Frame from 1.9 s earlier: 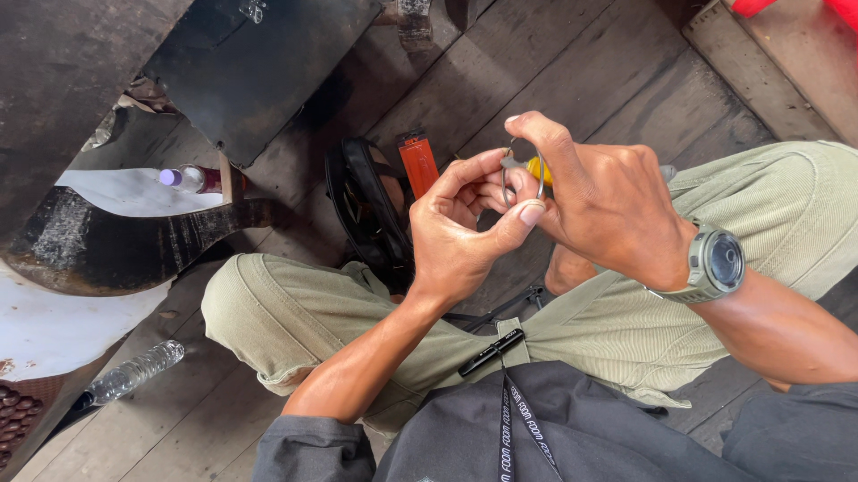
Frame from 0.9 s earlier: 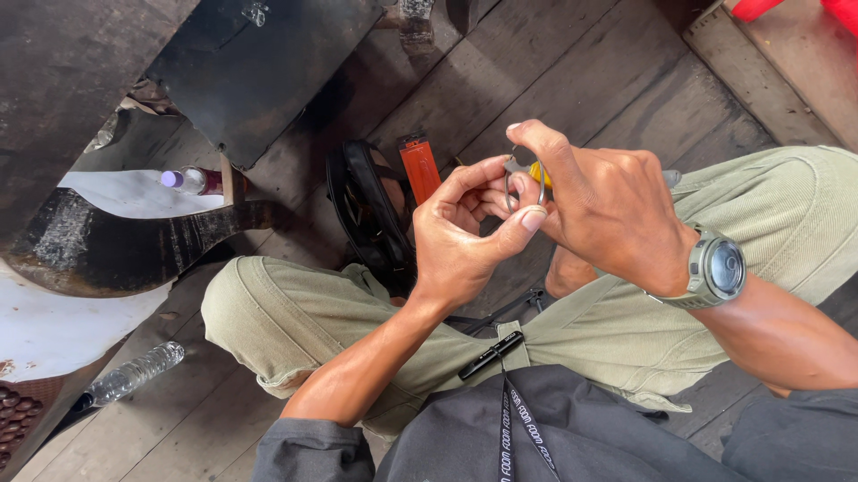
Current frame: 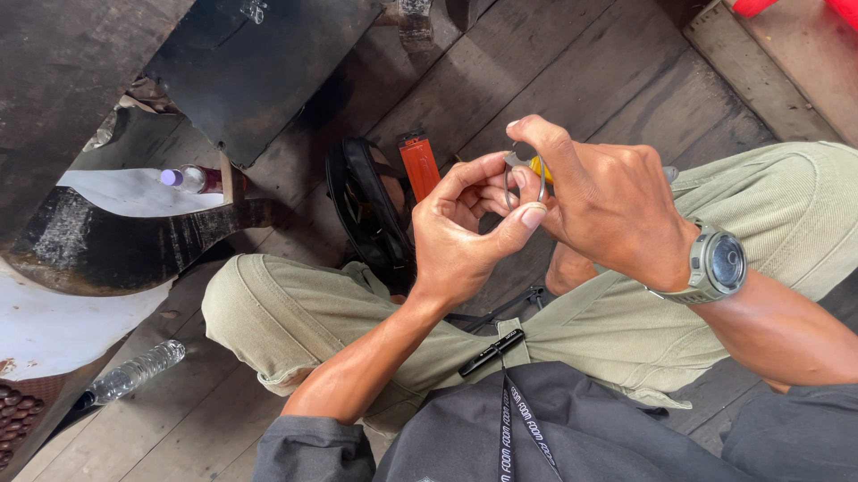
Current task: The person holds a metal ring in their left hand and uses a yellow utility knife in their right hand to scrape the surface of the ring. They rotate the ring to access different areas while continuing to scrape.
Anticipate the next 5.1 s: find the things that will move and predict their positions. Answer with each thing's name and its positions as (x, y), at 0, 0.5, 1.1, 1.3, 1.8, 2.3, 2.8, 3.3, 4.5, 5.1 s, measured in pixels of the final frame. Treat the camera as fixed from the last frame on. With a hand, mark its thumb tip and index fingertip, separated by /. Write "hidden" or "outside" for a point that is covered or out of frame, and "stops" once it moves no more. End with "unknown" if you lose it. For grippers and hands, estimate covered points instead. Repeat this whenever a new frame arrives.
left hand: (535, 211)/(507, 159) (536, 211)/(506, 157) (538, 214)/(506, 161) (535, 214)/(507, 161) (534, 211)/(505, 159) (535, 210)/(505, 159) (534, 212)/(506, 159) (534, 211)/(505, 159) (532, 208)/(487, 140) (532, 212)/(456, 138)

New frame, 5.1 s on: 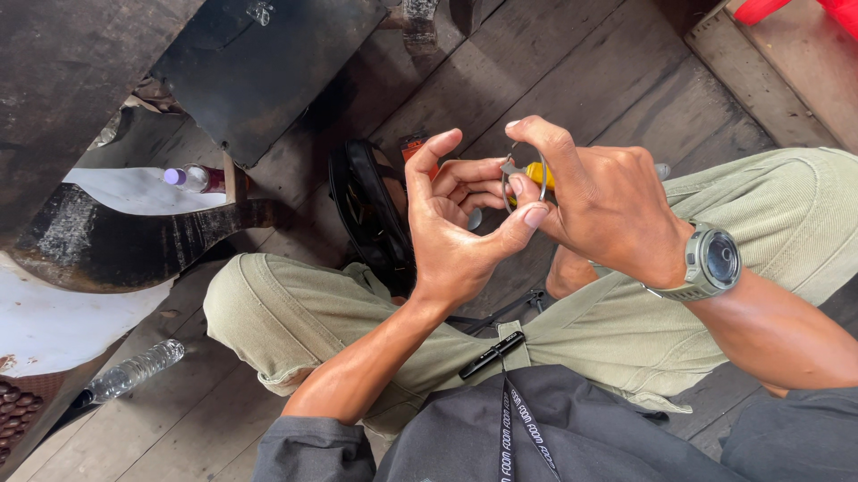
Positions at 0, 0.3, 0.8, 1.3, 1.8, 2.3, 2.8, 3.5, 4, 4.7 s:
thin metal split ring: (524, 177) (523, 177) (524, 177) (523, 177) (525, 174) (527, 171) (528, 171) (530, 172) (529, 171) (519, 157)
yellow utility knife: (542, 174) (542, 168) (542, 164) (538, 170) (541, 163) (543, 164) (544, 164) (544, 164) (546, 162) (566, 161)
left hand: (536, 213)/(461, 139) (535, 210)/(461, 142) (534, 211)/(460, 142) (532, 211)/(460, 145) (530, 213)/(458, 145) (536, 213)/(459, 144) (537, 215)/(456, 144) (537, 217)/(459, 146) (538, 216)/(458, 146) (529, 209)/(437, 133)
right hand: (517, 177)/(521, 126) (528, 165)/(525, 125) (528, 161)/(525, 126) (523, 170)/(524, 126) (523, 162)/(527, 124) (531, 161)/(529, 114) (531, 161)/(533, 114) (530, 160)/(533, 115) (529, 155)/(532, 113) (547, 161)/(556, 141)

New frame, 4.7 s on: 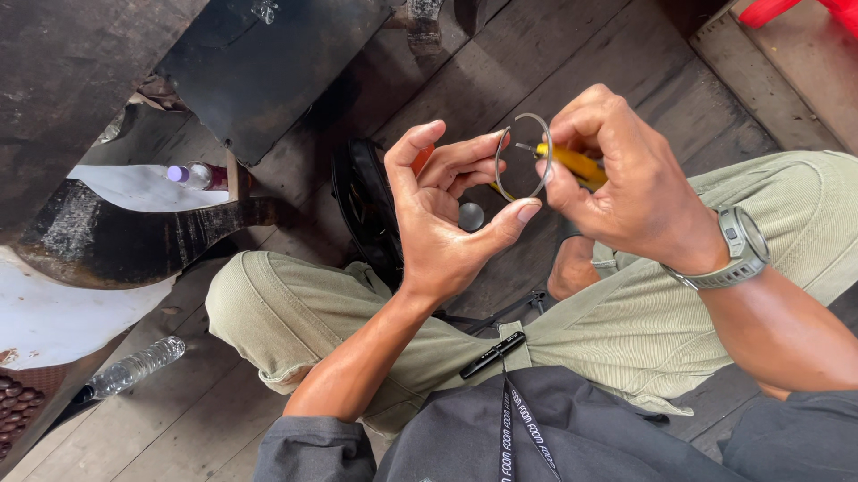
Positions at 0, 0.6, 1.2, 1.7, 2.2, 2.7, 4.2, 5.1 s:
thin metal split ring: (524, 158) (529, 166) (524, 167) (524, 168) (525, 168) (524, 166) (531, 173) (536, 177)
yellow utility knife: (571, 162) (560, 146) (574, 160) (574, 162) (575, 157) (573, 156) (547, 165) (549, 156)
left hand: (533, 209)/(443, 133) (540, 220)/(453, 138) (534, 214)/(450, 142) (532, 212)/(451, 144) (534, 215)/(452, 147) (534, 215)/(452, 146) (538, 221)/(456, 141) (540, 230)/(462, 138)
right hand: (552, 162)/(561, 142) (544, 140)/(554, 138) (539, 145)/(562, 176) (533, 154)/(557, 172) (538, 145)/(559, 171) (537, 150)/(555, 157) (536, 165)/(555, 176) (542, 157)/(547, 152)

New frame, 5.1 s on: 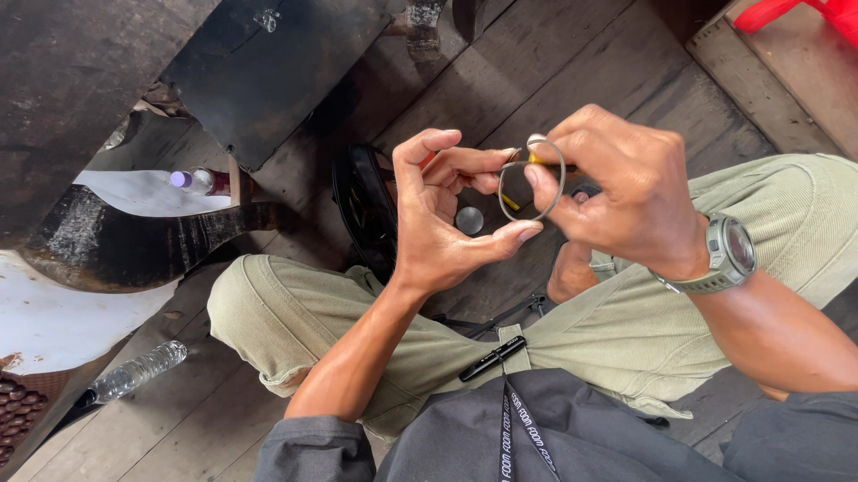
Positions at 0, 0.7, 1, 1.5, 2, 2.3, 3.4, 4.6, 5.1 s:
yellow utility knife: (544, 159) (547, 164) (544, 165) (544, 168) (556, 174) (551, 174) (543, 173) (546, 162) (545, 164)
right hand: (538, 161)/(542, 155) (537, 166)/(544, 162) (533, 168)/(543, 163) (534, 169)/(544, 164) (525, 184)/(549, 166) (531, 175)/(558, 175) (528, 181)/(556, 182) (532, 164)/(561, 183) (534, 166)/(562, 185)

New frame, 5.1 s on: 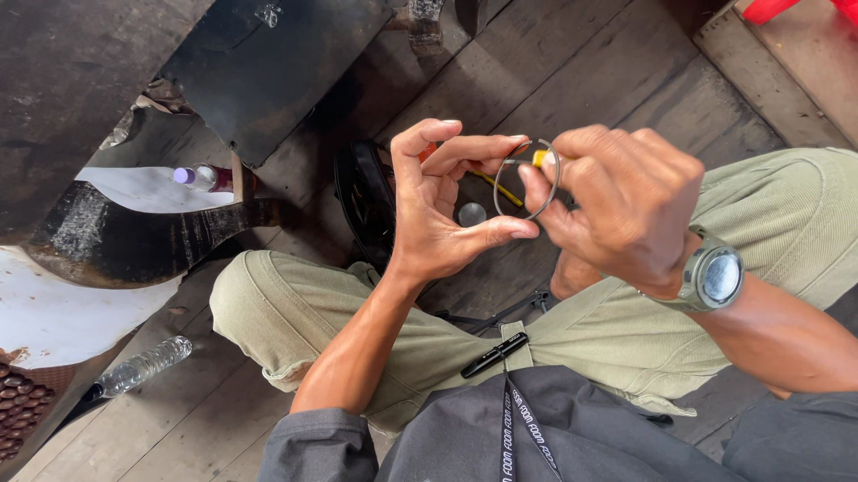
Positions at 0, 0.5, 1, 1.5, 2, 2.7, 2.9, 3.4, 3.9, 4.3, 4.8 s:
yellow utility knife: (544, 158) (543, 160) (544, 158) (544, 157) (545, 161) (538, 169) (535, 175) (535, 169) (527, 186) (535, 172) (534, 176)
left hand: (533, 241)/(460, 138) (531, 240)/(455, 139) (531, 241)/(459, 139) (533, 244)/(460, 141) (532, 246)/(463, 145) (530, 245)/(467, 148) stops
right hand: (533, 161)/(562, 180) (532, 165)/(567, 184) (532, 163)/(561, 179) (532, 163)/(561, 176) (532, 165)/(566, 180) (526, 171)/(563, 183) (522, 180)/(554, 185) (524, 179)/(555, 182) (514, 198)/(549, 196) (524, 179)/(555, 182) (522, 185)/(561, 192)

